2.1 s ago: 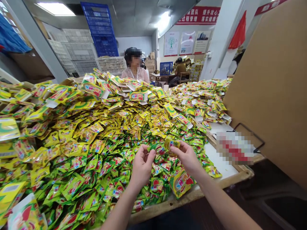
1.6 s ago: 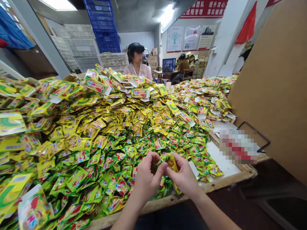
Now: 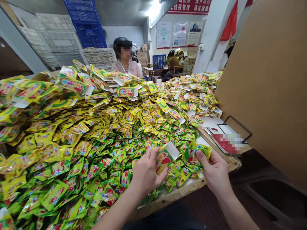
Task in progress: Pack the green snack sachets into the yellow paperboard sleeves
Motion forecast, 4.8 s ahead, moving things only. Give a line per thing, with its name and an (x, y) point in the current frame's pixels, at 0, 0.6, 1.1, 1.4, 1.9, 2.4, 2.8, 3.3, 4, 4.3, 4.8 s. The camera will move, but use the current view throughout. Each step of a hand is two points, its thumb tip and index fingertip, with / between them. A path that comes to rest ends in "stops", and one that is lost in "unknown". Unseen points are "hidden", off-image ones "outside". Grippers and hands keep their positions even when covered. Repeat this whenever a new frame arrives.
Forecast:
yellow paperboard sleeve: (166, 157) (141, 160) (135, 163) (137, 164) (136, 164) (135, 164) (138, 167) (145, 162) (156, 147) (197, 71) hidden
green snack sachet: (191, 154) (155, 149) (152, 146) (150, 146) hidden hidden hidden hidden hidden hidden hidden
yellow snack sachet: (201, 151) (164, 147) (160, 145) (157, 146) (152, 153) (153, 151) hidden hidden hidden hidden hidden
left hand: (166, 167)/(161, 150) (152, 166)/(148, 151) (151, 166)/(144, 151) (152, 166)/(144, 151) (152, 166)/(145, 152) (147, 169)/(146, 153) (148, 173)/(150, 155) (148, 163)/(145, 149) (144, 154)/(144, 146) (125, 146)/(121, 141) (139, 135)/(138, 130)
right hand: (194, 151)/(192, 149) (156, 151)/(160, 153) (149, 148)/(162, 153) (149, 146)/(155, 151) (150, 160)/(145, 158) (153, 163)/(154, 159) (154, 163)/(153, 162) (155, 160)/(168, 157) (161, 145)/(163, 146) (173, 102)/(175, 98) (149, 128)/(149, 129)

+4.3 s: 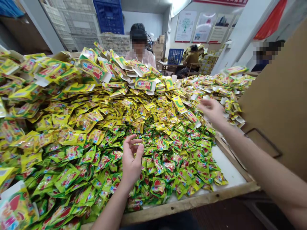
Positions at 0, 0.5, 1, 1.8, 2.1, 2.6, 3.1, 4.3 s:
yellow paperboard sleeve: (193, 119) (193, 119) (193, 119) (198, 118) (190, 116) (172, 138) (170, 155) (168, 142)
yellow and green snack sachets: hidden (167, 123) (186, 136) (223, 130) (217, 130) (219, 133) (184, 149) hidden
left hand: (141, 143)/(136, 136) (153, 132)/(152, 127) (153, 132)/(152, 131) (195, 119)/(200, 118) (188, 121)/(189, 116) (165, 147)/(169, 130) (167, 157)/(170, 145) (163, 151)/(153, 133)
right hand: (196, 103)/(198, 99) (163, 127)/(162, 127) (183, 136)/(181, 138) (226, 125)/(217, 128) (218, 126)/(211, 132) (215, 129)/(215, 128) (179, 155)/(178, 152) (168, 147)/(164, 145)

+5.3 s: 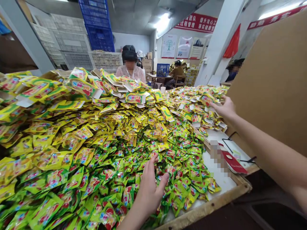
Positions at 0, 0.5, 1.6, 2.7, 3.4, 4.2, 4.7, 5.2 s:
yellow paperboard sleeve: (167, 114) (167, 114) (167, 114) (167, 114) (167, 114) (167, 114) (142, 138) (174, 171)
yellow and green snack sachets: hidden hidden hidden hidden (178, 143) (170, 181) (184, 188) (195, 187)
yellow paperboard sleeve: hidden hidden (151, 145) (143, 148) (141, 154) stops
yellow paperboard sleeve: hidden hidden hidden (166, 151) (158, 153) stops
left hand: (165, 173)/(158, 156) (159, 170)/(150, 154) (156, 166)/(149, 152) (164, 138)/(161, 133) (153, 146)/(158, 143) (168, 172)/(168, 176) (149, 142)/(148, 140) (164, 178)/(175, 183)
right hand: (208, 105)/(215, 102) (180, 104)/(181, 103) (171, 112)/(172, 112) (165, 150)/(164, 144) (176, 138)/(180, 145) (171, 182)/(166, 180) (186, 189)/(181, 183) (200, 185)/(189, 176)

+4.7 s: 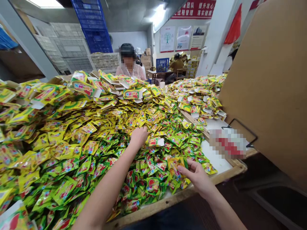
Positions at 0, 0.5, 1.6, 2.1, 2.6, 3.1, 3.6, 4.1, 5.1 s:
yellow paperboard sleeve: (142, 130) (171, 153) (149, 160) (150, 161) (149, 163) (151, 166) (148, 154) (148, 159) hidden
yellow and green snack sachets: (177, 167) (184, 163) (165, 150) (163, 149) (161, 150) hidden hidden hidden hidden
left hand: (148, 132)/(146, 131) (158, 159)/(167, 161) (154, 163)/(150, 149) (156, 166)/(151, 150) (155, 169)/(153, 151) (155, 171)/(156, 156) (156, 166)/(144, 142) (143, 154)/(145, 150) unknown
right hand: (177, 166)/(175, 163) (188, 160)/(180, 155) (162, 153)/(159, 154) (156, 153)/(159, 156) (158, 160)/(163, 155) (161, 165)/(162, 162) (154, 163)/(158, 158) (158, 170)/(159, 162) (164, 133)/(161, 132)

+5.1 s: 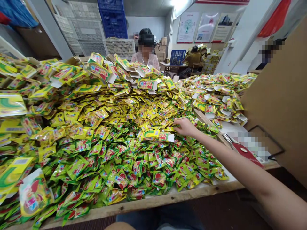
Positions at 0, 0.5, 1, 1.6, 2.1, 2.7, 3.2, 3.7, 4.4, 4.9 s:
yellow paperboard sleeve: (150, 134) (150, 134) (150, 134) (150, 134) (148, 130) (173, 151) (168, 150) (167, 153) (163, 151) (168, 153)
yellow and green snack sachets: (176, 128) (180, 119) (208, 133) (186, 146) (193, 155) (183, 163) (189, 147) (180, 144) (171, 144) hidden
right hand: (175, 130)/(172, 128) (178, 122)/(178, 123) (206, 131)/(206, 131) (188, 150)/(182, 146) (193, 156)/(189, 150) (180, 163)/(176, 156) (187, 150)/(184, 145) (173, 145)/(177, 141) (170, 151)/(170, 148) (166, 160)/(174, 162)

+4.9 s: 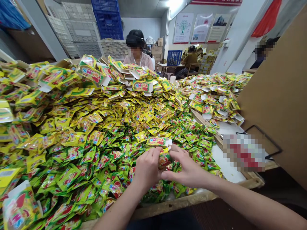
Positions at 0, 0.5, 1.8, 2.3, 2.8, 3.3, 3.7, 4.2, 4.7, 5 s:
yellow paperboard sleeve: (159, 142) (159, 142) (159, 142) (159, 142) (159, 142) (159, 142) (160, 142) (161, 139) (160, 153) (160, 156)
green snack sachet: hidden hidden (178, 131) (186, 125) (176, 147) (175, 162) (197, 162) (208, 156) (179, 154) (175, 148)
yellow snack sachet: (141, 137) (141, 137) (141, 137) (139, 133) (156, 141) (166, 161) (188, 163) (197, 157) (173, 152) (169, 147)
left hand: (162, 163)/(162, 150) (159, 154)/(158, 146) (133, 136)/(126, 131) (144, 140)/(145, 132) (151, 136)/(152, 136) (160, 155)/(161, 158) (168, 153)/(166, 150) (164, 146)/(157, 133) (161, 156)/(156, 147) (161, 160)/(156, 148)
right hand: (161, 166)/(170, 169) (166, 154)/(161, 155) (179, 128)/(179, 126) (187, 128)/(182, 125) (190, 153)/(181, 157) (179, 173)/(175, 155) (188, 165)/(185, 163) (197, 158)/(195, 156) (172, 156)/(171, 157) (168, 152)/(175, 157)

